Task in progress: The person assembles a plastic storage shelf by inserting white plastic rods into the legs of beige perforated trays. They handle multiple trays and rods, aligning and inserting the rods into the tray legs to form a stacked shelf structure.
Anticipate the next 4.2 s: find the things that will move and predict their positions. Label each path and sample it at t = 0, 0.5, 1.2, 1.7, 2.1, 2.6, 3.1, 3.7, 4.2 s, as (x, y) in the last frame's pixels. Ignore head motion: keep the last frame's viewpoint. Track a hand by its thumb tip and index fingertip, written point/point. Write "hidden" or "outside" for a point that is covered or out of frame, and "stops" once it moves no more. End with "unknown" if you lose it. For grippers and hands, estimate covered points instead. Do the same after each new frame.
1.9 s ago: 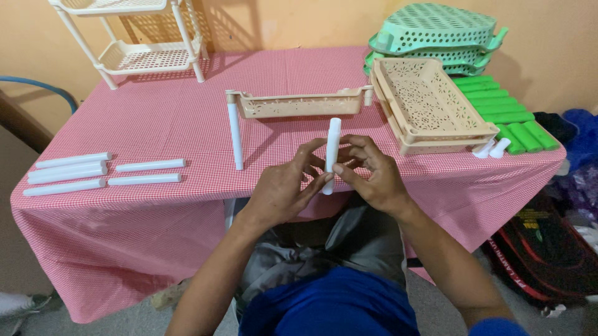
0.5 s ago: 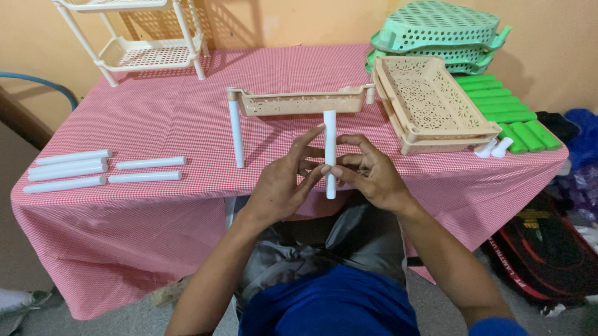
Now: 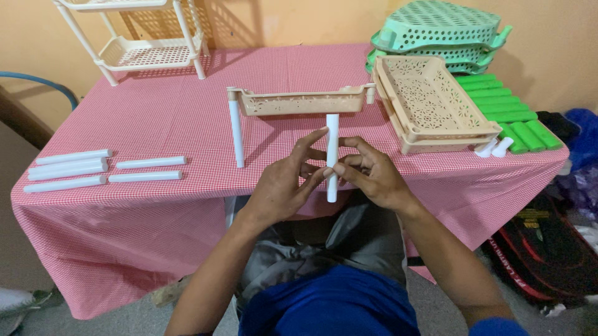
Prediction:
white plastic rod: (333, 157) (336, 160) (336, 154) (327, 148) (325, 146) (326, 146) (323, 158) (328, 162) (331, 154)
left hand: (330, 174)/(323, 128) (332, 177)/(338, 139) (307, 165)/(301, 149) (297, 157)/(290, 140) (298, 157)/(290, 139) (298, 158)/(292, 142) (314, 168)/(311, 147) (320, 173)/(324, 152) (311, 168)/(307, 149)
right hand: (339, 168)/(336, 145) (338, 165)/(337, 152) (361, 163)/(364, 145) (362, 160)/(368, 142) (363, 156)/(369, 140) (361, 158)/(365, 140) (338, 175)/(337, 153) (342, 176)/(353, 144) (370, 159)/(375, 144)

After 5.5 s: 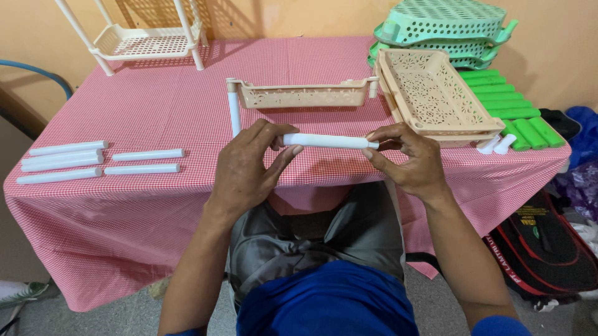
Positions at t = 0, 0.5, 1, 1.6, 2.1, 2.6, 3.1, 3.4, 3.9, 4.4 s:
white plastic rod: (331, 141) (317, 145) (325, 150) (341, 156) (341, 144) (317, 154) (159, 128) (138, 127) (143, 142) (148, 143)
left hand: (300, 150)/(293, 130) (308, 146)/(291, 103) (328, 160)/(308, 115) (332, 170)/(326, 150) (299, 152)/(296, 136) (278, 155)/(277, 138) (122, 130)/(126, 118) (109, 138)/(113, 127) (120, 151)/(128, 141) (141, 158)/(148, 149)
right hand: (367, 152)/(372, 139) (342, 175)/(342, 154) (342, 166)/(341, 148) (367, 153)/(365, 140) (371, 156)/(375, 140) (346, 168)/(347, 152) (190, 139)/(187, 124) (163, 128)/(162, 119) (172, 136)/(168, 133) (170, 139)/(165, 136)

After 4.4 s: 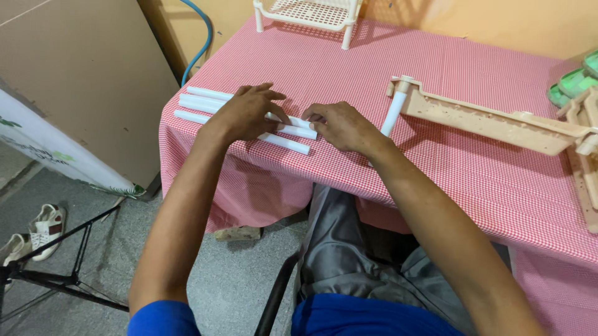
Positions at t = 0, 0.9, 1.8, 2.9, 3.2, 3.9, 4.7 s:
white plastic rod: (292, 121) (298, 124) (299, 125) (306, 131) stops
white plastic rod: (389, 124) (389, 124) (389, 124) (392, 138) (391, 142) (395, 141) (400, 135)
beige perforated tray: (486, 122) (486, 122) (486, 122) (486, 122) (497, 130) (499, 125) (513, 131)
left hand: (277, 132)/(285, 125) (285, 128)/(291, 121) (287, 122)/(298, 117) (419, 96)/(418, 86) (419, 94)/(418, 89) (416, 90)/(414, 87) (419, 95)/(420, 94)
right hand: (312, 124)/(306, 117) (312, 126)/(307, 117) (315, 126)/(312, 115) (378, 151)/(389, 140) (377, 153)/(382, 147) (386, 149)/(379, 151) (409, 123)/(380, 142)

